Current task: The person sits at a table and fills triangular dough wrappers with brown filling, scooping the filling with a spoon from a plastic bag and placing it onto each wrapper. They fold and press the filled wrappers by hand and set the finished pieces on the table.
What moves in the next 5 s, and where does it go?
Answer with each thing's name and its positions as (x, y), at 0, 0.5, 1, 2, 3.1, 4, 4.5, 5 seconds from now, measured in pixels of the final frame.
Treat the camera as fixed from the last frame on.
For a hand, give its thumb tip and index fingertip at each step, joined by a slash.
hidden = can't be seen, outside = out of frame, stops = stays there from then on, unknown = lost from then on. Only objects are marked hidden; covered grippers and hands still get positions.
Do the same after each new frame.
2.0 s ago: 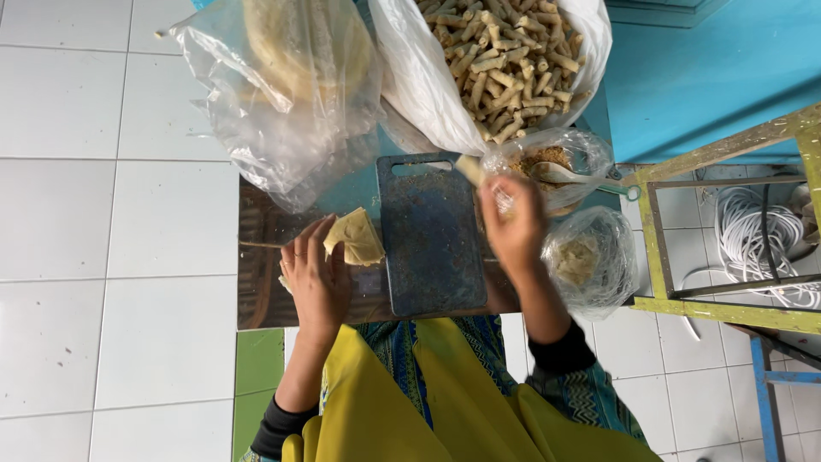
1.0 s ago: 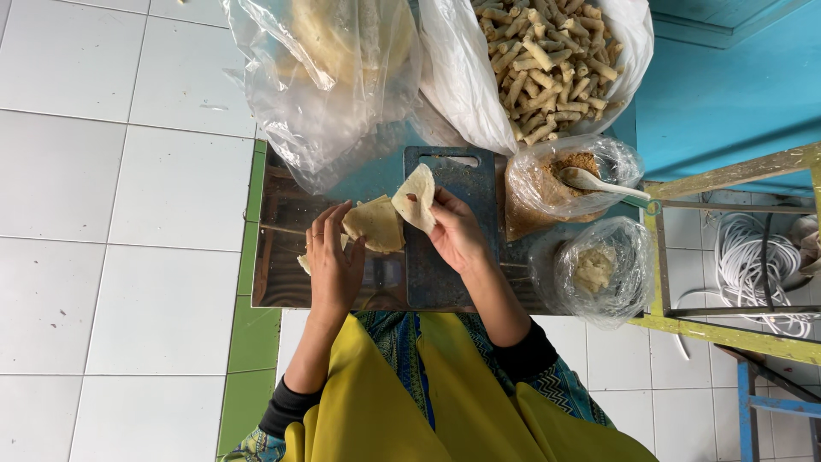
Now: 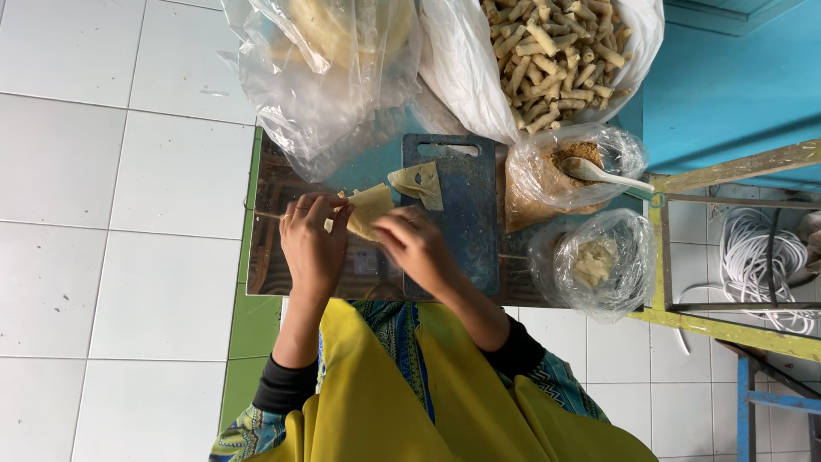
triangular dough wrapper: (371, 210) (412, 206) (451, 244) (451, 241) (437, 240) (440, 244) stops
small dough wrapper scrap: (312, 243) (312, 243) (324, 240) (488, 249) (445, 252) hidden hidden hidden
left hand: (349, 206)/(342, 203) (328, 201)/(326, 187) (316, 241)/(305, 237) (441, 246)/(431, 233) (427, 251)/(415, 223) (422, 249)/(408, 226) (434, 257)/(416, 226) (430, 259)/(414, 230)
right hand: (375, 230)/(376, 215) (436, 200)/(433, 187) (476, 250)/(474, 237) (488, 246)/(494, 237) (442, 252)/(451, 229) (446, 253)/(457, 229) (454, 249)/(471, 221) (605, 276)/(599, 256)

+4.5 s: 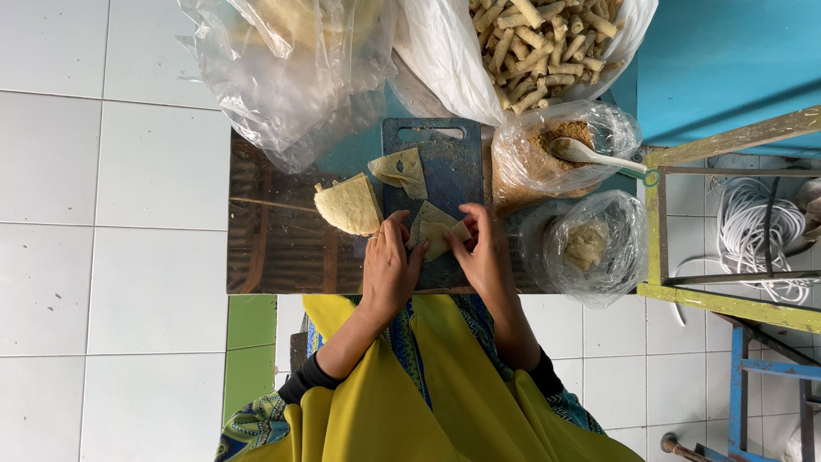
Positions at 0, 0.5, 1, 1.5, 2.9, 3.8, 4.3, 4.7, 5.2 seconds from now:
right hand: (445, 235)/(461, 205) (599, 257)/(593, 236) (579, 273)/(572, 248) (486, 249)/(469, 229) (471, 222)/(430, 214) (469, 211)/(428, 205) (474, 223)/(433, 212) (479, 217)/(439, 213) (609, 175)/(618, 164)

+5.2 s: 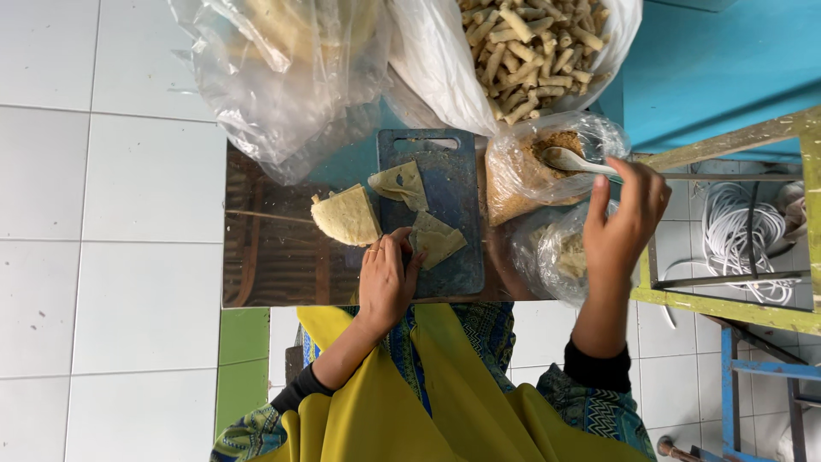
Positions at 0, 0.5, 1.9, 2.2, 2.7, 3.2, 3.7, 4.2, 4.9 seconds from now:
white plastic spoon: (580, 164) (575, 163) (510, 211) (453, 238) (455, 241) (578, 164) stops
left hand: (421, 254)/(408, 230) (415, 252)/(402, 230) (413, 250)/(402, 231) (420, 255)/(403, 228) (416, 252)/(406, 228) (421, 253)/(408, 231) (407, 263)/(408, 236) (418, 255)/(421, 249) (419, 239)/(414, 236)
right hand: (600, 183)/(608, 172) (587, 176)/(591, 168) (538, 220)/(535, 214) (474, 238)/(474, 231) (479, 247)/(476, 245) (587, 195)/(581, 177) (446, 234)/(457, 228) (444, 272)/(441, 246) (435, 233)/(438, 226)

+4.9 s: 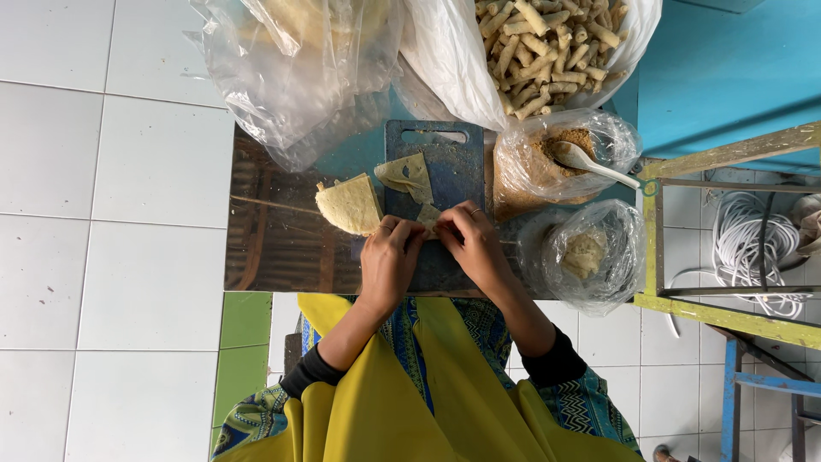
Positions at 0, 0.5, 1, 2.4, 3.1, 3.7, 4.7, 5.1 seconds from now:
torn dough wrapper with a hole: (407, 176) (407, 176) (407, 176) (407, 176) (407, 176) (407, 176) (438, 193) (399, 96)
triangular dough wrapper: (428, 222) (426, 225) (424, 224) (426, 219) (429, 225) (435, 198) (529, 109) hidden
dark blue cutting board: (435, 205) (435, 205) (435, 205) (435, 205) (435, 223) (440, 207) stops
left hand: (423, 233)/(418, 230) (411, 240)/(410, 230) (413, 241)/(409, 237) (421, 232)/(419, 230) (422, 227)/(412, 209) (439, 291)/(440, 269) (434, 186)/(438, 176) (352, 143)/(349, 133)
right hand: (440, 227)/(442, 220) (435, 247)/(432, 230) (440, 244)/(432, 230) (446, 230)/(437, 217) (446, 250)/(436, 224) (447, 205)/(442, 188) (543, 128)/(550, 124) (495, 107)/(496, 92)

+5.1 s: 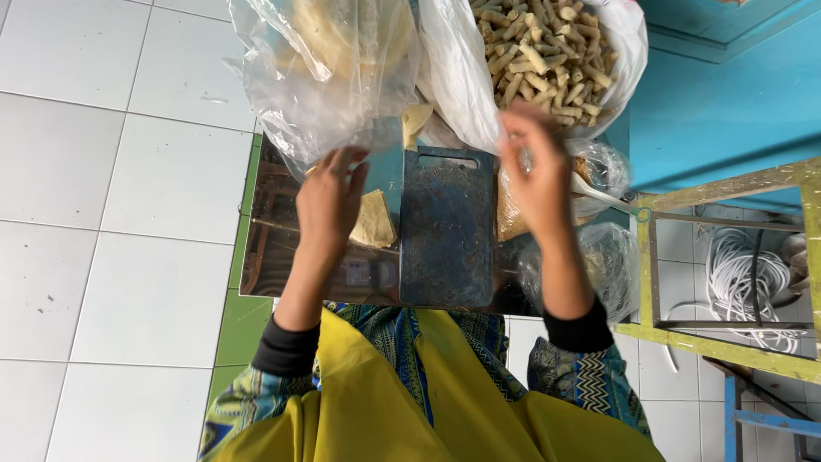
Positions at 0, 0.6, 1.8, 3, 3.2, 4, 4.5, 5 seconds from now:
triangular dough wrapper: hidden (365, 215) (450, 249) (447, 255) stops
left hand: (364, 164)/(362, 155) (331, 206)/(348, 212) (440, 280)/(427, 232) (436, 278)/(428, 242) (436, 277)/(428, 241) (436, 277)/(428, 242) (438, 278)/(429, 243) (431, 258)/(420, 245)
right hand: (499, 136)/(500, 123) (368, 244)/(375, 229) (449, 290)/(445, 264) (536, 296)/(556, 278) (537, 298)/(554, 281) (545, 280)/(555, 280) (539, 287)/(555, 283) (472, 257)/(456, 236)

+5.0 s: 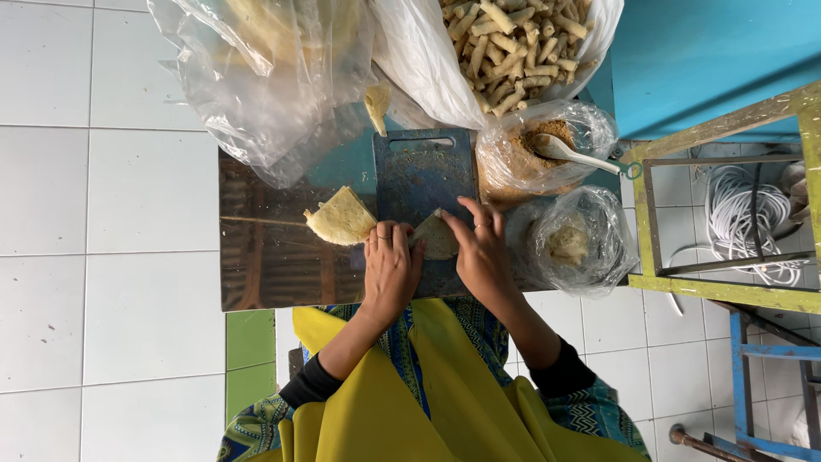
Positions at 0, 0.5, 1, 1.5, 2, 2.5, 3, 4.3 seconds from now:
white plastic spoon: (572, 155) (572, 155) (572, 155) (572, 155) (572, 155) (572, 155) (567, 153) (464, 238)
right hand: (464, 234)/(445, 215) (472, 234)/(442, 212) (477, 236)/(443, 212) (477, 251)/(454, 221) (474, 245)/(440, 220) (476, 253)/(450, 232) (595, 159)/(602, 148) (490, 241)/(490, 238)

